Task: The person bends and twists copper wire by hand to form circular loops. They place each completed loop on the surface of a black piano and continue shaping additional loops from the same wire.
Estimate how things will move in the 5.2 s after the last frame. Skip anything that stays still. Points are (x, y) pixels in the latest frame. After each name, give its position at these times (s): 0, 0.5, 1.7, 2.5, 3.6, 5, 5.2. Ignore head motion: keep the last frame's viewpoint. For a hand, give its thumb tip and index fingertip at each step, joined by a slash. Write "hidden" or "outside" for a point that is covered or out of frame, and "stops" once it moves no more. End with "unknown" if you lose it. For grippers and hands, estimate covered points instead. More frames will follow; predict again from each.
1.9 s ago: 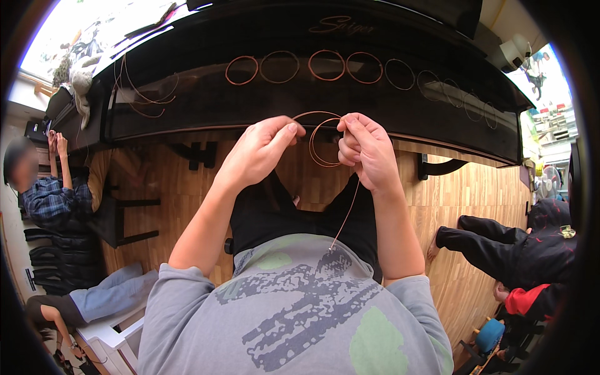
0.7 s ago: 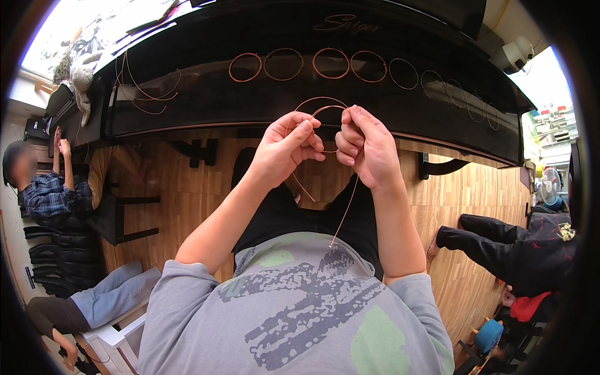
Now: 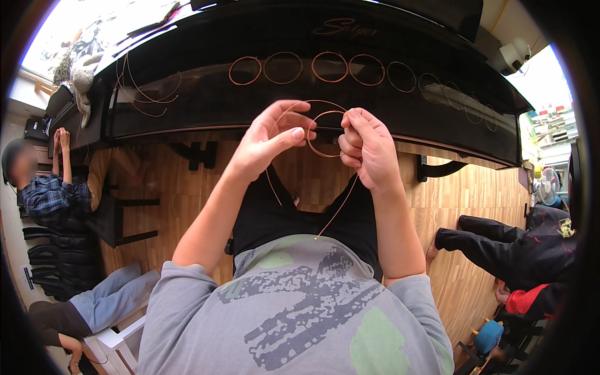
copper wire coil: (328, 133) (325, 140) (312, 128) (316, 128) (304, 121) (320, 127) (322, 129)
left hand: (302, 129)/(306, 106) (317, 124)/(318, 119) (294, 101)/(295, 123) (297, 101)/(300, 123) (286, 97)/(291, 116) (294, 106)/(306, 124) (303, 108)/(313, 126)
right hand: (354, 111)/(350, 126) (349, 114)/(345, 130) (350, 137)/(344, 139) (361, 113)/(356, 118) (340, 190)/(332, 181) (328, 141)/(317, 116) (336, 141)/(326, 111)

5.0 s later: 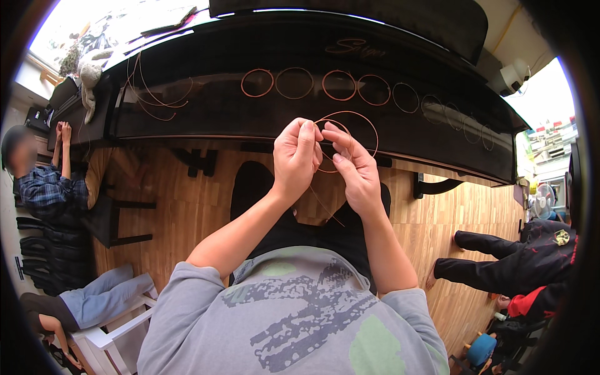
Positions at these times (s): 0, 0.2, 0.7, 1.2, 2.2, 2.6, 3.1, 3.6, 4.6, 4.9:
copper wire coil: (330, 143) (332, 145) (319, 132) (321, 128) (318, 129) (323, 149) (336, 157) (333, 152) (318, 159) (322, 151)
left hand: (307, 122)/(317, 140) (315, 125)/(323, 142) (295, 111)/(305, 128) (294, 114)/(304, 128) (295, 116)/(306, 130) (302, 130)/(304, 143) (310, 143)/(318, 152) (304, 148)/(316, 138) (276, 98)/(283, 91) (301, 114)/(306, 104)
right hand: (337, 157)/(327, 132) (344, 158)/(337, 128) (347, 155)/(343, 151) (374, 147)/(362, 152) (348, 148)/(349, 130) (338, 161)/(330, 146) (349, 140)/(343, 140) (353, 135)/(344, 137) (335, 140)/(327, 144) (342, 135)/(334, 137)

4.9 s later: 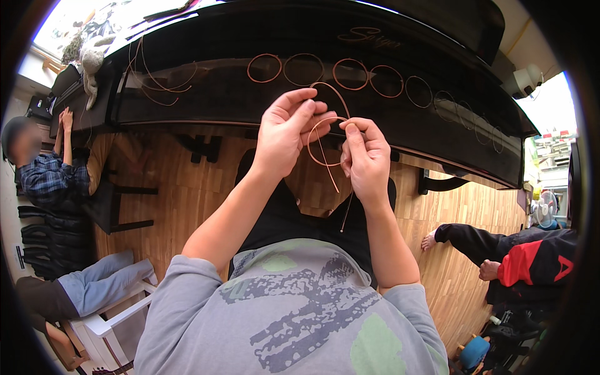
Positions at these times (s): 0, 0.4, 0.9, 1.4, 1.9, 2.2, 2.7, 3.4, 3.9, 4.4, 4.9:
copper wire coil: (329, 142) (346, 121) (341, 126) (343, 129) (322, 140) (324, 142) (311, 138) (318, 136) (313, 129) (316, 132) (328, 131)
left hand: (308, 101)/(314, 91) (319, 133)/(331, 117) (326, 133)/(337, 122) (316, 128)/(315, 116) (316, 120)/(316, 128) (321, 126)/(313, 131) (314, 115)/(311, 120) (313, 109)/(317, 122) (301, 100)/(307, 113) (306, 108)/(309, 117) (311, 110)/(315, 121)
right hand: (351, 126)/(342, 127) (373, 117)/(362, 117) (361, 120)/(350, 121) (366, 119)/(356, 121) (346, 136)/(337, 136) (342, 138)/(335, 141) (347, 151)/(343, 154) (338, 140)/(343, 138) (344, 142)/(345, 131) (367, 127)/(364, 135) (337, 141)/(346, 142)

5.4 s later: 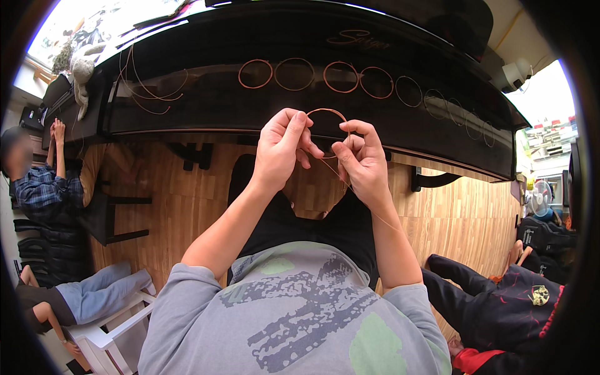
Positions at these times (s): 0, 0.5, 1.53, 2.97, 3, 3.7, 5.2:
copper wire coil: (325, 134) (327, 136) (316, 163) (323, 181) (322, 181) (328, 179) (313, 167)
left hand: (300, 112)/(309, 124) (299, 114)/(310, 126) (323, 138)/(314, 156) (328, 155)/(333, 156) (330, 158)/(335, 159) (331, 175)/(321, 175) (313, 143)/(319, 139)
right hand: (335, 146)/(341, 129) (337, 149)/(352, 132) (345, 144)/(340, 147) (355, 150)/(372, 153) (354, 150)/(371, 153) (384, 134)/(385, 144) (321, 177)/(322, 169)

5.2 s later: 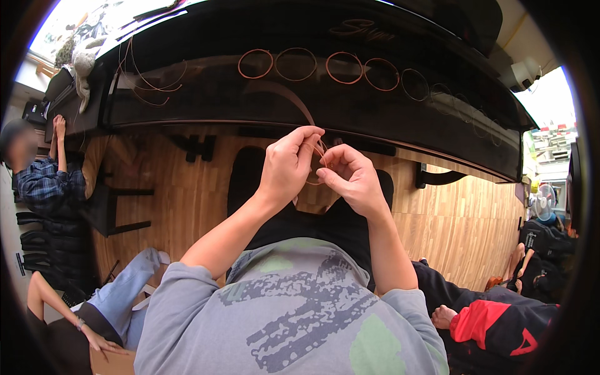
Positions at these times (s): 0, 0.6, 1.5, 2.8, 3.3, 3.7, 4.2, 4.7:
copper wire coil: (313, 161) (318, 162) (319, 159) (337, 159) (330, 154) stops
left hand: (313, 136)/(320, 133) (317, 137)/(327, 144) (316, 145)/(323, 144) (319, 186)/(309, 182) (312, 170)/(311, 146) (311, 150)/(309, 122) (316, 155)/(322, 139) (281, 134)/(301, 131)
right hand: (321, 171)/(322, 163) (335, 155)/(337, 145) (332, 164)/(332, 155) (362, 146)/(357, 147) (355, 147)/(352, 147) (353, 151)/(348, 152) (354, 142)/(349, 145) (351, 142)/(347, 145)

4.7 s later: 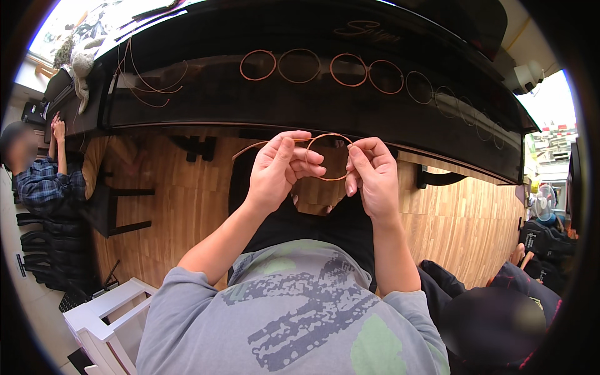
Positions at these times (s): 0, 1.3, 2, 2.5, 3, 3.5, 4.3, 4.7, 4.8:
copper wire coil: (330, 157) (339, 148) (335, 150) (334, 153) (335, 148) (333, 145) (329, 147) (319, 150) (322, 150)
left hand: (284, 138)/(305, 135) (318, 160)/(308, 147) (314, 158)/(313, 159) (316, 166)/(325, 152) (322, 175)/(327, 166) (317, 163)/(323, 155) (322, 167)/(319, 163) stops
right hand: (355, 147)/(351, 150) (363, 153)/(360, 151) (360, 146)/(355, 148) (361, 144)/(357, 147) (362, 146)/(358, 148) (356, 147)/(351, 150) (353, 152)/(351, 153) (341, 159)/(342, 158) (343, 158)/(343, 158)

